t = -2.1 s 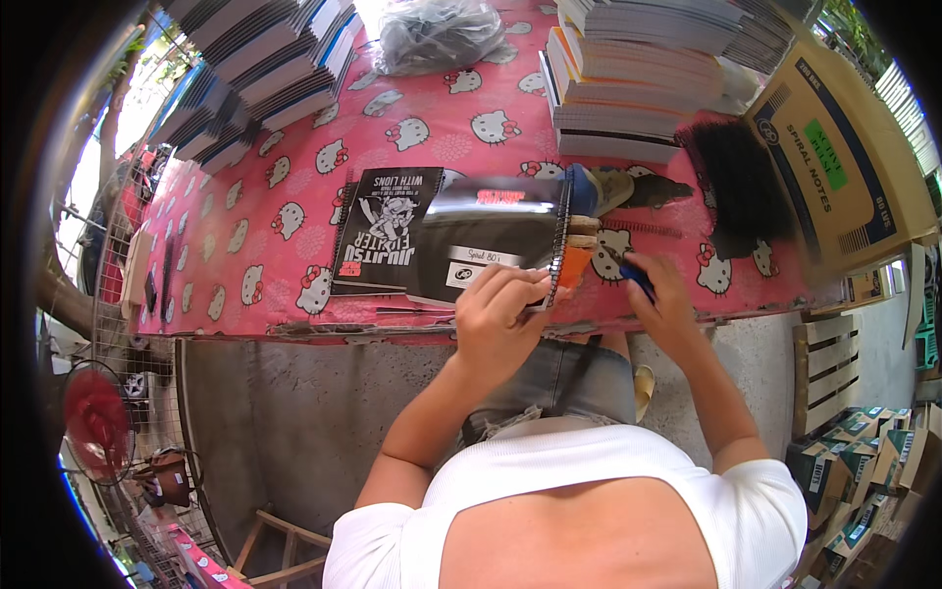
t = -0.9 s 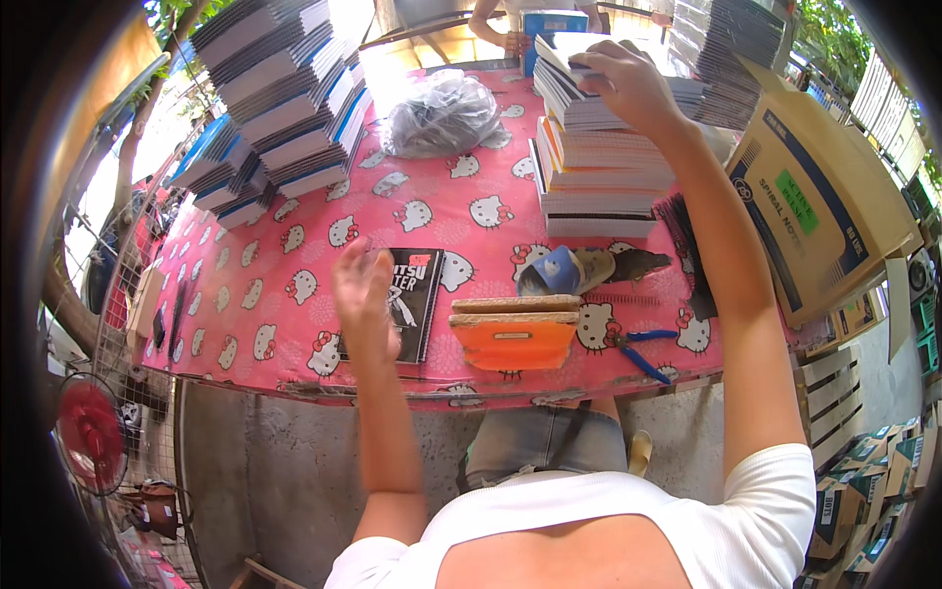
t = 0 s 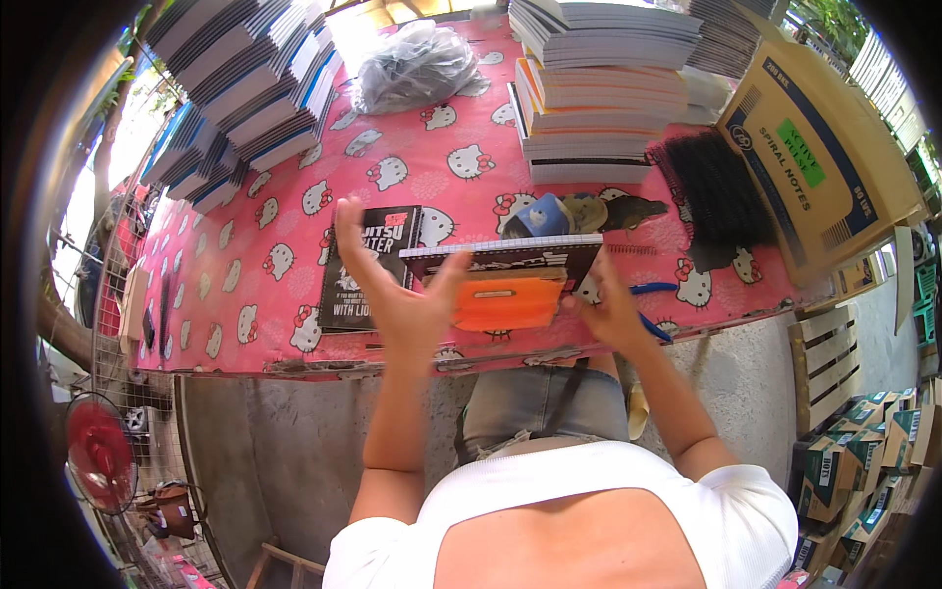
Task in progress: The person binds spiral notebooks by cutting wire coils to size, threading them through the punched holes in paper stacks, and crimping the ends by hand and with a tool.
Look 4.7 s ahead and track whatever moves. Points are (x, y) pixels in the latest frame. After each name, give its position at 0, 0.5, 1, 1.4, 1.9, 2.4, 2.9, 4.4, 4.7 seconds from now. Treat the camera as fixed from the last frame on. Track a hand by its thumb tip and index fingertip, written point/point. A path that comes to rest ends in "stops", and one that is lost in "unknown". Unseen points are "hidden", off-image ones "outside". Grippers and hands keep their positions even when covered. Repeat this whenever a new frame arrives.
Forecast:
blue-strapped sandal: (556, 218) (556, 218) (556, 218) (556, 218) (556, 218) (556, 218) (556, 218) (552, 197) (548, 200)
black Jiujitsu notebook: (502, 262) (480, 267) (476, 265) (473, 268) (474, 269) (474, 269) (470, 273) (501, 267) (490, 265)
black spiral wire coil: (621, 249) (595, 240) (610, 257) (612, 251) (608, 259) (600, 262) (583, 272) (576, 244) (529, 243)
left hand: (449, 244)/(362, 201) (554, 260)/(552, 241) (553, 265)/(540, 253) (552, 270)/(538, 259) (552, 271)/(538, 259) (549, 269)/(534, 254) (540, 277)/(529, 265) (508, 265)/(480, 239) (471, 255)/(426, 233)
right hand: (552, 299)/(562, 258) (586, 251)/(579, 238) (612, 267)/(606, 237) (608, 262)/(603, 239) (599, 268)/(595, 252) (581, 272)/(580, 263) (572, 271)/(570, 250) (588, 216)/(568, 190) (551, 221)/(530, 182)

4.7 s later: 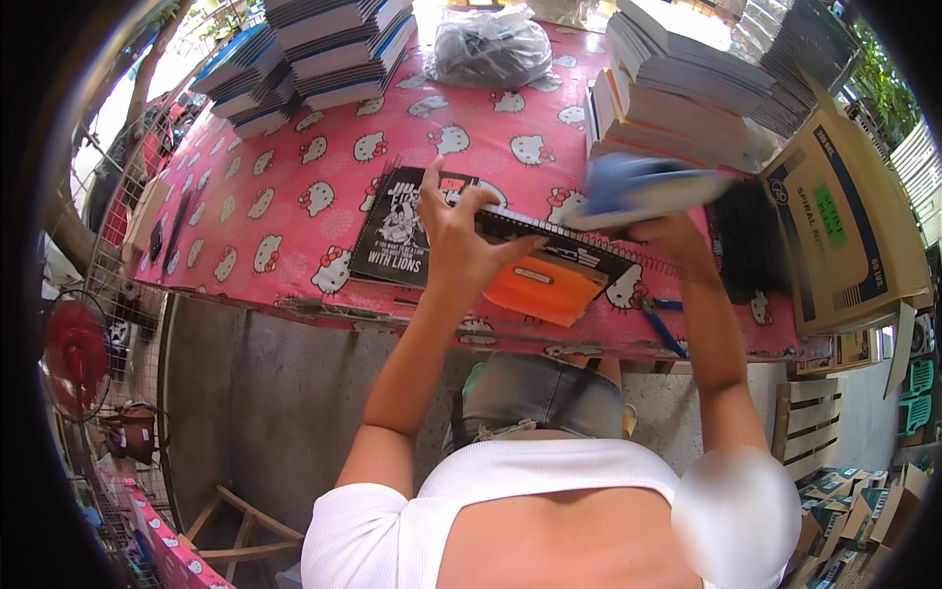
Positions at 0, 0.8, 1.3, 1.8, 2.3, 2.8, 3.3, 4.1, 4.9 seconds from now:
blue-handled pliers: (658, 318) (658, 318) (657, 318) (599, 359) (687, 306) stops
blue-strapped sandal: (640, 193) (577, 202) (612, 222) stops
black Jiujitsu notebook: (542, 249) (561, 255) (502, 214) (517, 241) (333, 198) (419, 210) stops
black Jiujitsu notebook: hidden hidden hidden hidden (686, 27) (669, 41) (579, 218) (545, 250) (542, 251)
black spiral wire coil: (581, 237) (577, 236) (582, 226) (587, 256) (332, 198) hidden hidden hidden hidden
left hand: (531, 233)/(495, 201) (484, 220)/(478, 197) (551, 302)/(566, 292) (557, 308)/(563, 297) (255, 138)/(242, 125) (463, 157)/(466, 151) (510, 200)/(507, 165) (601, 284)/(603, 250) (605, 265)/(603, 250)
right hand: (605, 222)/(593, 183) (609, 224)/(604, 196) (641, 328)/(658, 298) (599, 347)/(579, 345) (680, 233)/(700, 210) (655, 90)/(636, 71) (627, 273)/(635, 255) (712, 235)/(745, 202) (693, 234)/(694, 224)

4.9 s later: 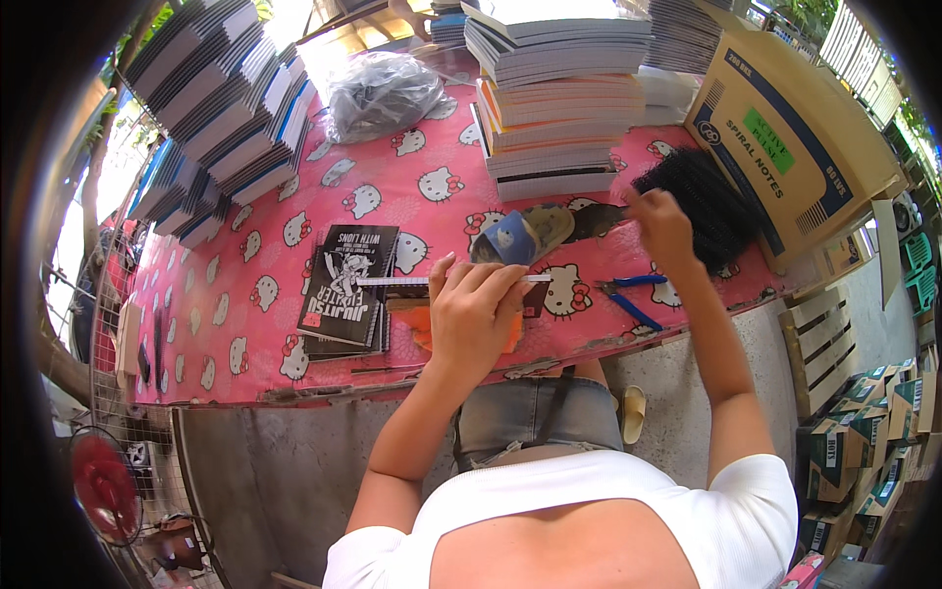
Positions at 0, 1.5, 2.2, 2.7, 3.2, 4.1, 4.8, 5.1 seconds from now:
blue-handled pliers: (626, 296) (626, 296) (626, 296) (626, 296) (626, 296) hidden (634, 289) (575, 335)
blue-strapped sandal: (523, 236) (523, 236) (523, 236) (630, 202) (535, 226) (431, 220) (526, 240) (526, 240)
black Jiujitsu notebook: (456, 293) (456, 293) (451, 297) (457, 298) (473, 288) (474, 280) (395, 266) (436, 279)
black spiral wire coil: (621, 215) (577, 284) (563, 288) (577, 281) (566, 274) (491, 257) (462, 246) (496, 277)
left hand: (525, 286)/(520, 271) (533, 288)/(521, 273) (519, 302)/(508, 283) (509, 296)/(487, 282) (471, 282)/(442, 267) (392, 279)/(371, 254) (449, 370)/(435, 369) (498, 340)/(484, 329)
right hand: (631, 212)/(628, 200) (564, 283)/(552, 272) (551, 284)/(551, 266) (560, 229)/(565, 185) (543, 243)/(525, 218) (469, 234)/(440, 196) (636, 305)/(652, 270) (565, 349)/(567, 314)

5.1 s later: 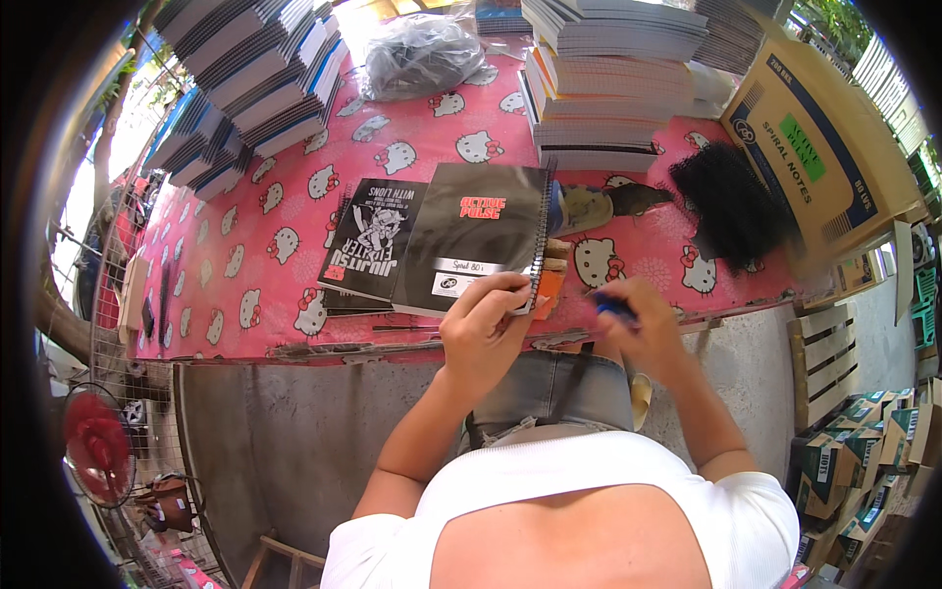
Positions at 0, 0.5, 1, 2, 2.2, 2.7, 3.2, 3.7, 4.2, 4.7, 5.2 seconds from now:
blue-handled pliers: (612, 308) (582, 319) (656, 278) stops
black Jiujitsu notebook: (474, 239) (476, 238) (364, 245) stops
black Jiujitsu notebook: hidden hidden outside (512, 222) (504, 250) (521, 247) (519, 249) (516, 248) (515, 249) (512, 249) (507, 254)
black spiral wire coil: hidden hidden hidden hidden hidden (672, 200) (640, 258) (645, 239) (627, 245) (623, 250) (612, 255)
left hand: (538, 305)/(526, 292) (503, 267)/(487, 281) (295, 255)/(273, 261) (443, 227)/(421, 188) (454, 274)/(409, 236) (586, 249)/(577, 192) (589, 249)/(594, 230) (590, 251)/(589, 234) (590, 255)/(589, 232) (577, 254)/(571, 237) (581, 261)/(575, 243)
right hand: (600, 321)/(605, 286) (587, 306)/(573, 305) (641, 41)/(648, 13) (572, 278)/(578, 248) (554, 304)/(579, 242) (675, 205)/(679, 198) (626, 272)/(621, 234) (629, 255)/(627, 217) (619, 245)/(612, 235) (608, 250)/(618, 230) (600, 257)/(606, 238)

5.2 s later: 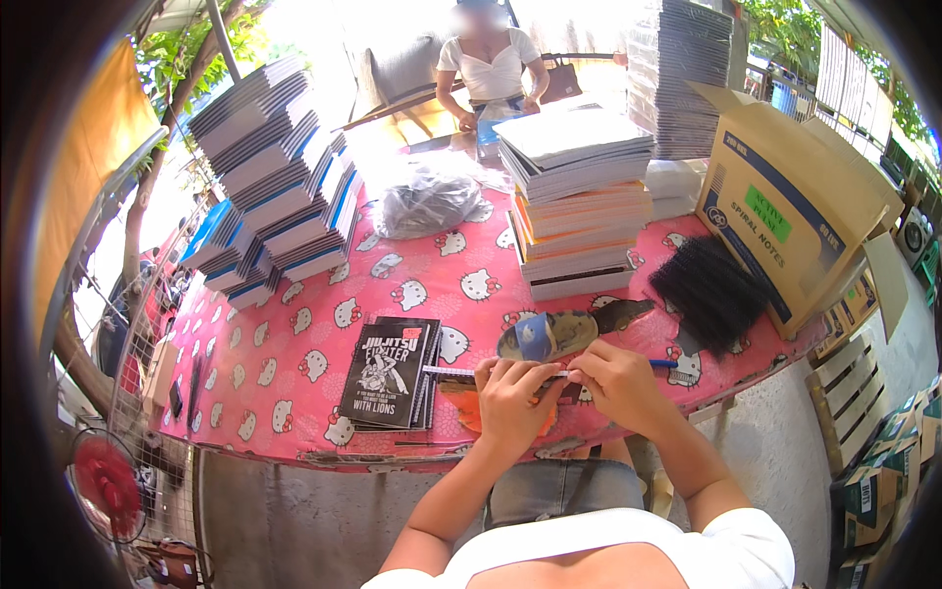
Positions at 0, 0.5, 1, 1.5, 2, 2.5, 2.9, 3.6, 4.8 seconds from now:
blue-strapped sandal: (546, 336) (542, 330) (574, 334) (540, 317) (527, 308) (528, 334) stops
black Jiujitsu notebook: (497, 381) (502, 384) (506, 383) (512, 379) (514, 379) (525, 370) (534, 396) (418, 404) (377, 383)
black Jiujitsu notebook: hidden hidden hidden hidden hidden (555, 145) (555, 145) (555, 145) (487, 314)
black spiral wire coil: (586, 373) (591, 377) (591, 372) (571, 364) (532, 366) (518, 356) (476, 340) (419, 378) hidden
left hand: (561, 381)/(554, 367) (548, 383)/(532, 366) (545, 382)/(525, 367) (504, 376)/(481, 360) (463, 371)/(435, 342) (466, 352)/(456, 329) (470, 319)/(510, 294) (490, 371)/(475, 366) (461, 322)/(450, 299)
right hand: (575, 376)/(579, 359) (567, 350)/(569, 327) (590, 347)/(580, 316) (558, 347)/(540, 321) (522, 334)/(500, 306) (544, 325)/(541, 288) (507, 326)/(503, 305) (508, 365)/(511, 358) (544, 356)/(528, 336)

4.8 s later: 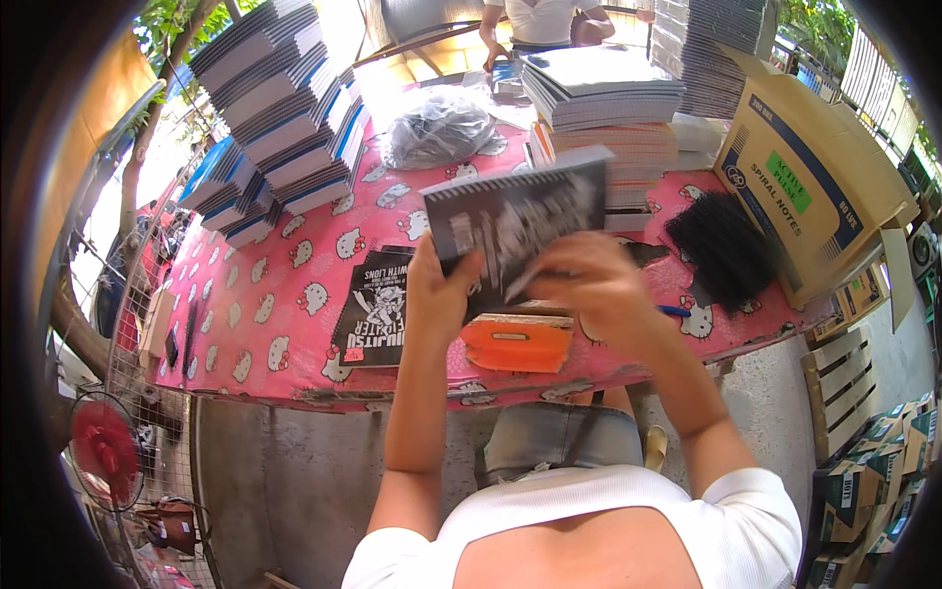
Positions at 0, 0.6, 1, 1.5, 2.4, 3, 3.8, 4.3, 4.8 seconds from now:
blue-strapped sandal: (549, 264) (549, 264) (549, 264) (549, 264) (549, 264) (682, 267) (585, 237) (525, 258) (515, 251)
black Jiujitsu notebook: (518, 228) (529, 302) (530, 303) (521, 308) (508, 313) (517, 315) (533, 314) (530, 310) (535, 305)
black spiral wire coil: hidden hidden (670, 257) (637, 296) (610, 314) (615, 313) (597, 300) (557, 295) (550, 287)
left hand: (481, 244)/(470, 220) (472, 302)/(446, 265) (492, 302)/(430, 256) (590, 307)/(585, 279) (572, 319)/(565, 304) (578, 316)/(559, 303) (518, 309)/(491, 286) (478, 297)/(443, 269) (463, 293)/(453, 274)
right hand: (569, 285)/(555, 260) (576, 339)/(594, 295) (676, 255)/(676, 247) (633, 303)/(628, 283) (598, 313)/(596, 288) (610, 280)/(603, 248) (575, 281)/(557, 250) (542, 264)/(520, 228) (542, 274)/(532, 244)

